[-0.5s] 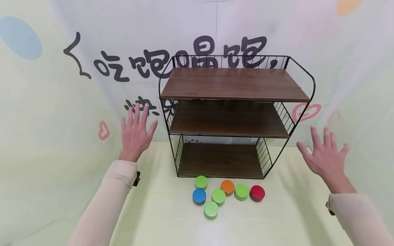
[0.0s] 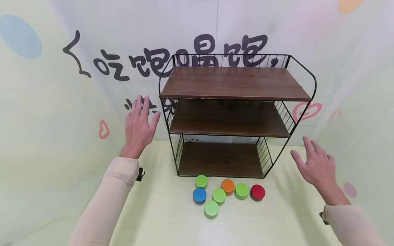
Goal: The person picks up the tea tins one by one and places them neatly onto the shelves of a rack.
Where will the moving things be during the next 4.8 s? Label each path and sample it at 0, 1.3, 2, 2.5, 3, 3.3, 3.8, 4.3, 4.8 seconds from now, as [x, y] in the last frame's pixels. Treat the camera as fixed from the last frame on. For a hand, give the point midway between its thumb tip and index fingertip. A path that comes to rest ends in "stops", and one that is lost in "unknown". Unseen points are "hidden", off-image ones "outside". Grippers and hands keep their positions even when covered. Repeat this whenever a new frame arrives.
left hand: [147, 104] [156, 80] [167, 80] [168, 82] stops
right hand: [293, 143] [266, 174] [252, 187] [250, 190] [251, 191] [251, 191] [251, 192] [252, 190] [252, 185]

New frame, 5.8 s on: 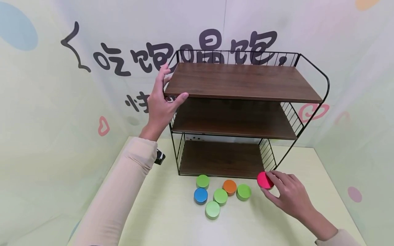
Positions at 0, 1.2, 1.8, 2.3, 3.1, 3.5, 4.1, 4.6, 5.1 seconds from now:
red round tea tin: [266, 180] [280, 156] [290, 136] [304, 113] [320, 86] [317, 83] [313, 84] stops
right hand: [259, 180] [274, 156] [285, 136] [299, 113] [317, 84] [313, 81] [310, 81] [308, 82] [321, 86]

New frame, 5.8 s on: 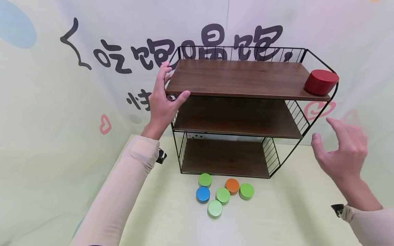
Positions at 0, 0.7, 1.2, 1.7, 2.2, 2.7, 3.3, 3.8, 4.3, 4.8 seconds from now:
right hand: [316, 126] [278, 157] [256, 172] [241, 185] stops

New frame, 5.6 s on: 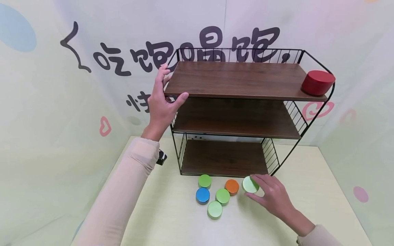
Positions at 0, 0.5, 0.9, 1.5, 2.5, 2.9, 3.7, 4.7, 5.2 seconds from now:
green round tea tin: [251, 184] [258, 170] [265, 159] [272, 145] [288, 109] [293, 90] [294, 80] stops
right hand: [243, 185] [249, 170] [256, 158] [264, 144] [280, 108] [285, 90] [286, 78] [285, 78] [298, 81]

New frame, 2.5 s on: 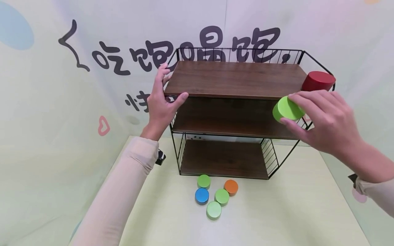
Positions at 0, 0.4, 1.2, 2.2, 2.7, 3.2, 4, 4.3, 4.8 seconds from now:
green round tea tin: [289, 110] [294, 91] [294, 81] stops
right hand: [281, 109] [285, 91] [286, 79] [286, 78] [299, 82] [310, 97] [269, 145] [255, 156] [245, 164]

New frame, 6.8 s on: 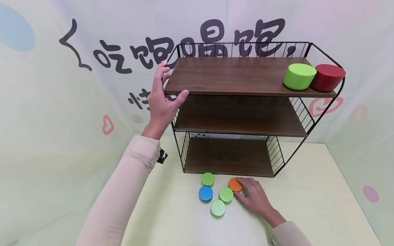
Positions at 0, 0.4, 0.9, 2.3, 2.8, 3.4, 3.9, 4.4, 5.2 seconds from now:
orange round tea tin: [235, 185] [235, 185] [235, 185] [236, 177] [238, 166] [241, 148] [248, 124] [261, 89] [271, 73]
right hand: [230, 185] [230, 185] [230, 184] [231, 177] [234, 168] [236, 149] [244, 124] [258, 90] [268, 74]

